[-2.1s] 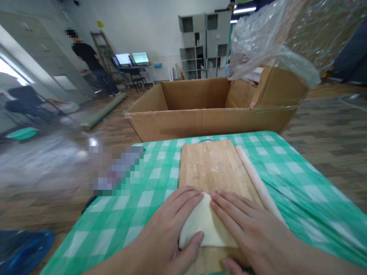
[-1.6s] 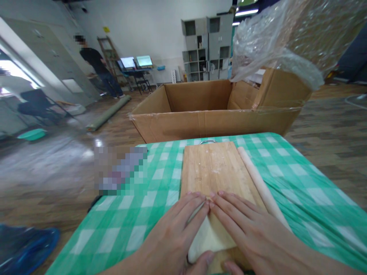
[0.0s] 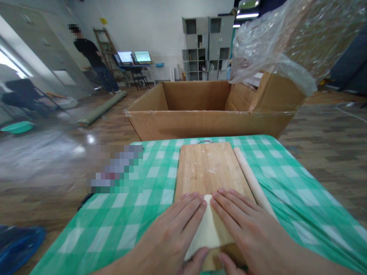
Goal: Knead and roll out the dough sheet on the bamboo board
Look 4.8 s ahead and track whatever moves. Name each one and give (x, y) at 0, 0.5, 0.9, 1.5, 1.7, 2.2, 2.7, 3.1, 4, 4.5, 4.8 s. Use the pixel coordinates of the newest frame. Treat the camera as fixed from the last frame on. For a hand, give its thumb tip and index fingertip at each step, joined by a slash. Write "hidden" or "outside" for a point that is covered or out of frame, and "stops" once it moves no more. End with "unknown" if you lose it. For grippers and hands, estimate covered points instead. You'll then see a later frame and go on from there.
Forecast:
left hand: (202, 251)/(211, 208) (204, 249)/(215, 205) (205, 253)/(215, 208) (202, 255)/(216, 211) (205, 257)/(218, 207) (206, 257)/(219, 208) (192, 228)/(206, 199) (195, 227)/(210, 209) (197, 221)/(202, 202) (199, 224)/(206, 210) (189, 210)/(197, 204)
right hand: (220, 254)/(211, 207) (222, 257)/(210, 205) (232, 247)/(222, 209) (234, 248)/(220, 205) (233, 251)/(217, 204) (236, 257)/(217, 206) (233, 255)/(219, 211) (228, 272)/(212, 211) (223, 266)/(207, 211) (221, 269)/(205, 211) outside/(203, 211)

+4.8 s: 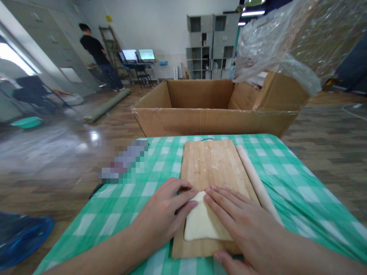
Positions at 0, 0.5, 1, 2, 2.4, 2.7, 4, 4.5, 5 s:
pale dough sheet: (206, 218) (205, 229) (219, 235) (211, 208) (207, 204) (205, 204) (212, 227) stops
left hand: (193, 201)/(200, 196) (194, 200)/(195, 199) (213, 199)/(213, 195) (206, 189)/(207, 188) (201, 182)/(200, 192) (199, 181)/(198, 191) (205, 189)/(207, 197) (210, 195)/(212, 198) (210, 197)/(210, 199)
right hand: (217, 261)/(206, 203) (218, 242)/(206, 207) (212, 202)/(213, 210) (214, 198)/(220, 211) (217, 195)/(217, 211) (215, 206)/(217, 215) (211, 205)/(217, 219) (211, 206)/(217, 219) (210, 209)/(213, 218)

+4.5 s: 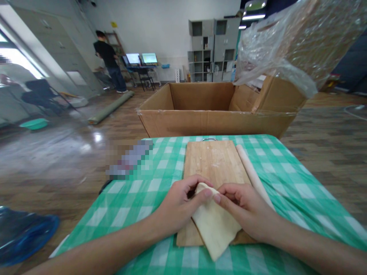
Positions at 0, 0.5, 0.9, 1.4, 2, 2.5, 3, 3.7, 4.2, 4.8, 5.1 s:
pale dough sheet: (214, 221) (214, 220) (215, 224) (214, 212) (208, 209) (204, 198) (210, 209) (218, 216) (219, 192) (225, 190) (218, 181)
left hand: (211, 189)/(213, 193) (212, 191)/(211, 194) (215, 196)/(211, 198) (209, 186)/(207, 194) (207, 186)/(203, 195) (201, 178)/(200, 185) (210, 187)/(209, 191) (216, 189)/(210, 201) (215, 167)/(218, 172) (220, 176)/(222, 184) (211, 169)/(215, 169)
right hand: (212, 199)/(218, 213) (211, 202)/(214, 211) (212, 197)/(215, 210) (214, 196)/(219, 210) (217, 193)/(219, 212) (216, 201)/(216, 211) (215, 211)/(209, 211) (218, 186)/(217, 193) (219, 168)/(217, 171) (221, 166)/(222, 171) (220, 172)/(214, 167)

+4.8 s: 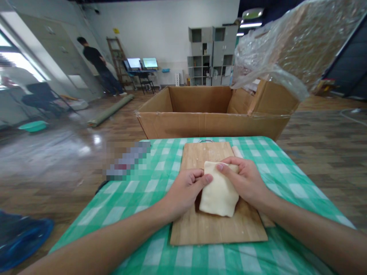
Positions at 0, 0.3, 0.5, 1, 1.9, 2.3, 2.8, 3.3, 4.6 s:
pale dough sheet: (219, 189) (212, 180) (212, 179) (216, 182) (218, 185) (212, 178) (215, 177) (217, 177) (209, 176)
left hand: (214, 176)/(217, 184) (206, 168)/(210, 169) (205, 167)/(208, 169) (209, 170)/(211, 172) (217, 179)/(218, 177) (210, 173)/(213, 173) (218, 184)/(219, 180) (212, 172)/(213, 183) (217, 193)/(217, 186)
right hand: (216, 166)/(217, 171) (214, 172)/(209, 168) (216, 166)/(211, 168) (211, 172)/(209, 171) (216, 166)/(215, 179) (212, 173)/(213, 182) (215, 169)/(214, 176) (219, 162)/(216, 175) (213, 192)/(212, 182)

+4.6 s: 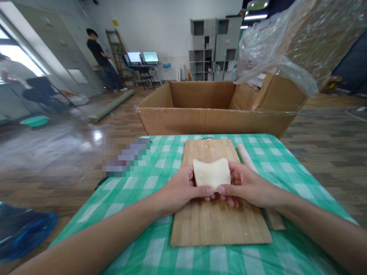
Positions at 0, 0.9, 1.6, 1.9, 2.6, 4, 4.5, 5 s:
pale dough sheet: (212, 174) (213, 183) (213, 197) (213, 197) (215, 196) (213, 192) stops
left hand: (220, 193)/(220, 185) (212, 205)/(213, 186) (217, 208)/(218, 180) (216, 210)/(214, 179) (223, 220)/(212, 178) (208, 216)/(213, 177) (207, 220)/(213, 177) (205, 220)/(214, 176)
right hand: (215, 191)/(214, 180) (221, 203)/(229, 203) (217, 212)/(210, 177) (221, 204)/(210, 177) (225, 223)/(212, 178) (234, 226)/(220, 225) (238, 221)/(226, 221) unknown

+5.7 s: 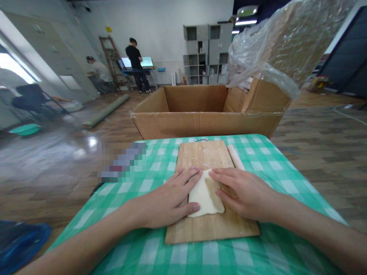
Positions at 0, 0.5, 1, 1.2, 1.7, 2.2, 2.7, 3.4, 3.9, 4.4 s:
pale dough sheet: (205, 194) (204, 194) (202, 193) (201, 193) (203, 193) (204, 185) stops
wooden rolling pin: (240, 167) (240, 167) (240, 167) (240, 167) (249, 176) (229, 155) (201, 175) (200, 168) (200, 170) (201, 161)
left hand: (197, 208)/(203, 174) (201, 208)/(201, 174) (199, 196)/(200, 172) (190, 179)/(194, 168) (194, 187)/(195, 172) (199, 211)/(202, 188) (196, 172)/(195, 162) (196, 163)/(195, 161) (198, 163)/(195, 154) (195, 155)/(195, 154)
right hand: (219, 194)/(208, 179) (213, 197)/(206, 173) (206, 195)/(202, 172) (214, 183)/(210, 163) (241, 168)/(245, 167) (231, 160)/(228, 156) (207, 170)/(209, 169) (209, 158)/(207, 152) (210, 163)/(211, 151) (209, 154)/(206, 151)

